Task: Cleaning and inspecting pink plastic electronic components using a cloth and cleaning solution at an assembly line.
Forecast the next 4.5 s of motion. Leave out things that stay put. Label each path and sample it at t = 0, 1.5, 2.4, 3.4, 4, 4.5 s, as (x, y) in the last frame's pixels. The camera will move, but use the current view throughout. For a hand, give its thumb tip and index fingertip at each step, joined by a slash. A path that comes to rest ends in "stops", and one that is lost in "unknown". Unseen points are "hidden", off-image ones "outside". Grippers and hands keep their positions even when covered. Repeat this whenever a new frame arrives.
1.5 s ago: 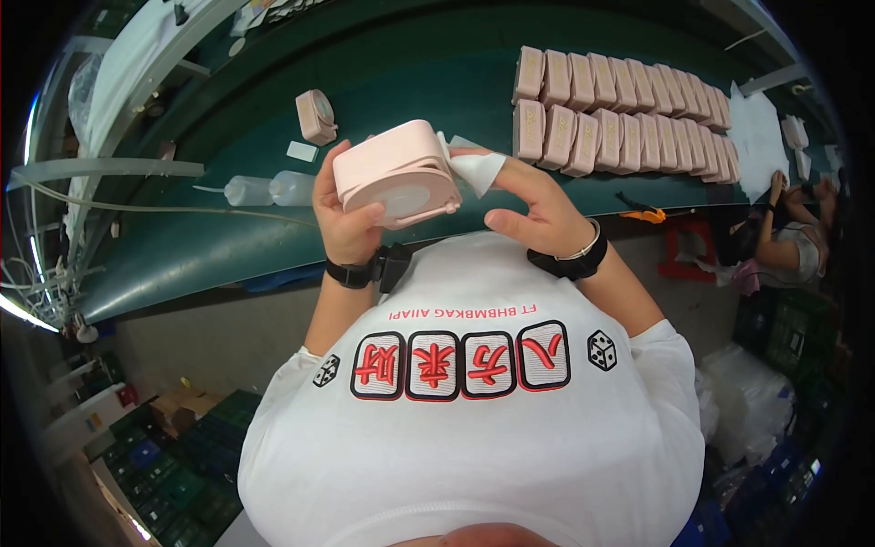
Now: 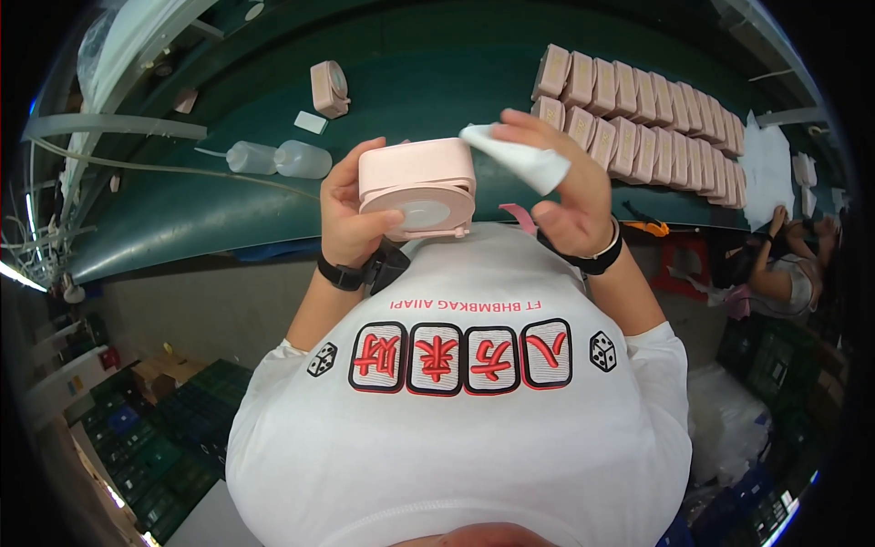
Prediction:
pink plastic device: (417, 187) (449, 125) (452, 187) (493, 240) (450, 329) (442, 389)
white cleaning cloth: (517, 157) (426, 119) (425, 130) (460, 142) stops
orange air blow gun: (648, 227) (648, 227) (648, 227) (662, 230) (622, 300) (548, 332)
left hand: (401, 218)/(382, 137) (430, 98)/(468, 94) (422, 140)/(454, 135) (466, 229)/(492, 219) (440, 332)/(430, 308) (444, 393)/(442, 368)
right hand: (525, 200)/(504, 144) (474, 193)/(459, 129) (493, 183)/(497, 169) (653, 234)/(654, 229) (639, 302)/(629, 286) (556, 344)/(568, 321)

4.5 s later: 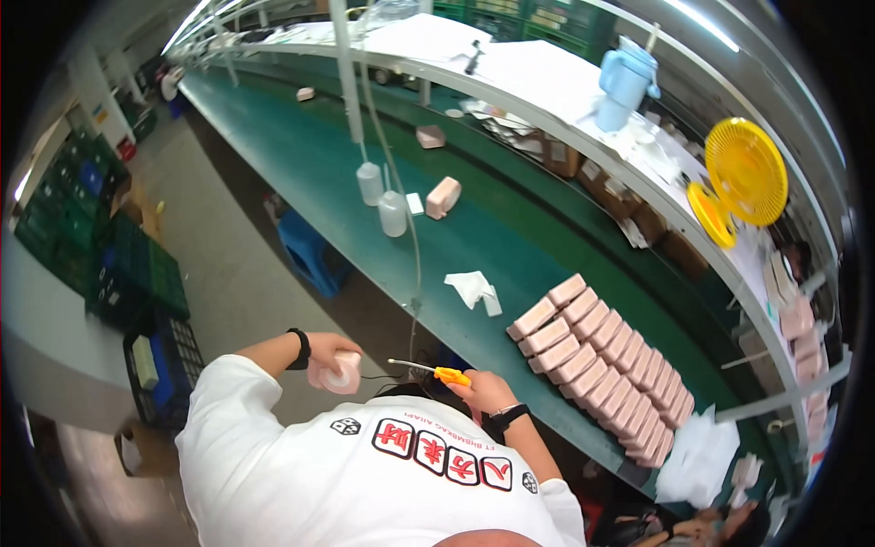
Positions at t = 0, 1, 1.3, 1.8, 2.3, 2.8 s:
pink plastic device: (340, 372) (395, 294) (399, 260) (406, 225) (400, 209) (407, 208)
orange air blow gun: (450, 376) (543, 386) (518, 313) (506, 251) stops
left hand: (340, 373)/(355, 361) (382, 278)/(403, 284) (381, 246)/(400, 248) (389, 218)/(403, 217) (396, 205)/(421, 200) (394, 202)/(407, 203)
right hand: (450, 387)/(466, 389) (531, 384)/(537, 383) (513, 313)/(513, 316) (473, 271)/(468, 277) (462, 220)/(455, 219) (444, 198)/(439, 173)

